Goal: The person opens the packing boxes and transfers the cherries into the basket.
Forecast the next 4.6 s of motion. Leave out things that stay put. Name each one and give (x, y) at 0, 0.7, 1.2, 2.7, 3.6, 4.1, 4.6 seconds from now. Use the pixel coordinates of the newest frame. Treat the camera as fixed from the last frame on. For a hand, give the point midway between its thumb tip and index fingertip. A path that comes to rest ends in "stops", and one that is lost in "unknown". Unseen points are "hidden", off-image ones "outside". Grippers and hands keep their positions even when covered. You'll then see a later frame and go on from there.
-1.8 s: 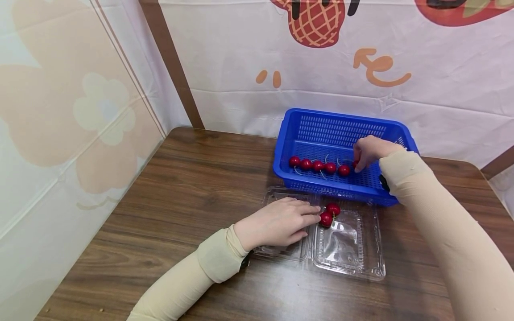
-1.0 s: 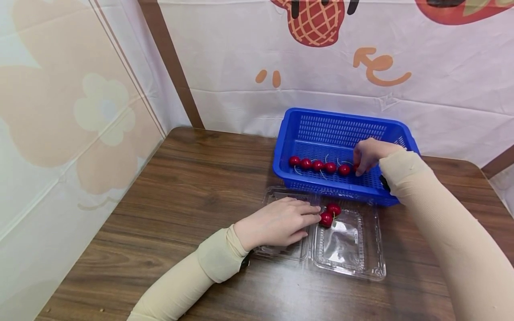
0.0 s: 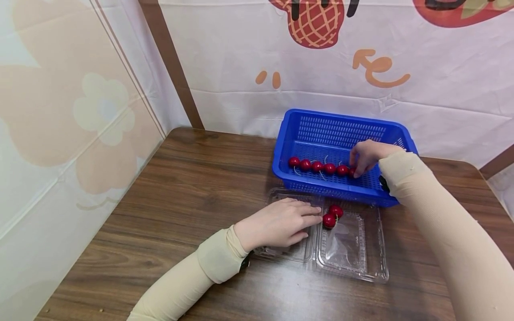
right hand: (342, 171) (341, 170) (343, 167) (356, 163) (354, 175) (349, 187) (347, 198)

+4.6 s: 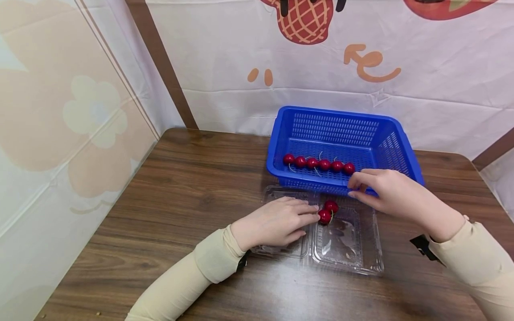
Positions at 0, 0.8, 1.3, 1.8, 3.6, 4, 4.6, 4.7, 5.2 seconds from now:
red cherry with stem: (331, 207) (331, 207) (331, 207) (331, 207) (336, 216) (338, 216) (348, 208) (349, 206) (352, 194)
right hand: (340, 193) (328, 211) (323, 209) (322, 208) (323, 219) (324, 218) (334, 211) (335, 209) (337, 198)

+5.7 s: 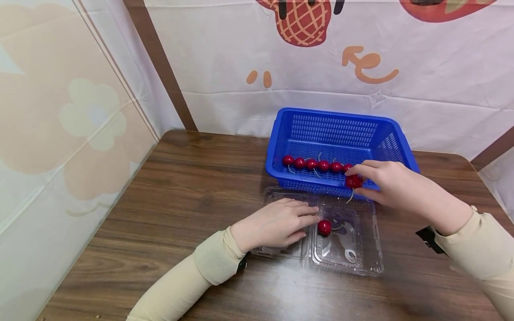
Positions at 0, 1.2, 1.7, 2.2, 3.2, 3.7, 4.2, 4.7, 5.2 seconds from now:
red cherry with stem: (354, 181) (361, 160) (362, 154) (358, 150) (352, 148) (353, 150) (357, 154) (357, 161) (357, 167)
right hand: (339, 186) (347, 165) (347, 158) (345, 153) (341, 151) (342, 153) (347, 158) (347, 163) (348, 168)

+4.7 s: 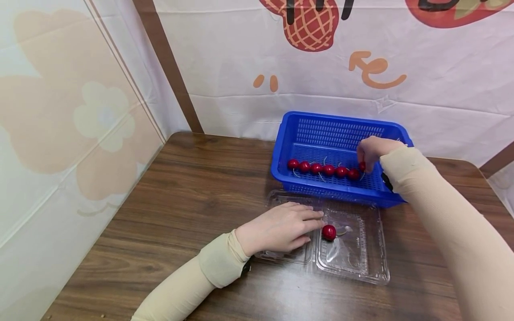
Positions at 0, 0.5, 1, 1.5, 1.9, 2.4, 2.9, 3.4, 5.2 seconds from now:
right hand: (353, 168) (354, 172) (354, 174) (354, 173) (355, 167) (355, 158) (355, 155) (356, 163) (339, 217)

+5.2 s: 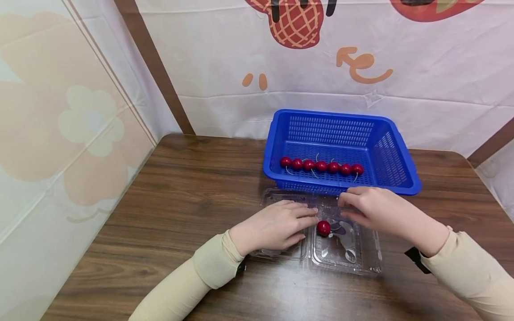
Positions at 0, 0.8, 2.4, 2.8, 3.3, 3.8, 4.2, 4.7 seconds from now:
red cherry with stem: (323, 228) (323, 228) (328, 228) (332, 226) (338, 218) (344, 212) (346, 204) (354, 187)
right hand: (330, 212) (316, 225) (313, 231) (318, 228) (324, 222) (330, 215) (332, 208) (338, 192)

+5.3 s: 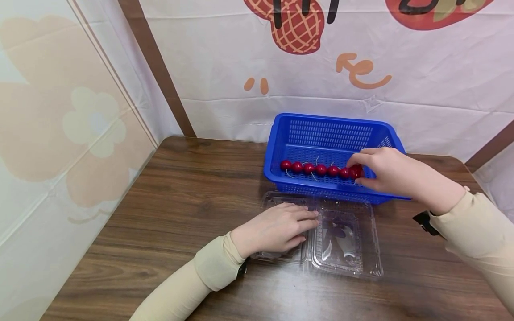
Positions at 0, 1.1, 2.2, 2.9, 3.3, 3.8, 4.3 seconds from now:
red cherry with stem: (355, 169) (351, 158) (350, 152) (359, 156) (363, 159) (364, 164) hidden
right hand: (340, 176) (338, 163) (339, 155) (348, 159) (353, 161) (355, 166) unknown

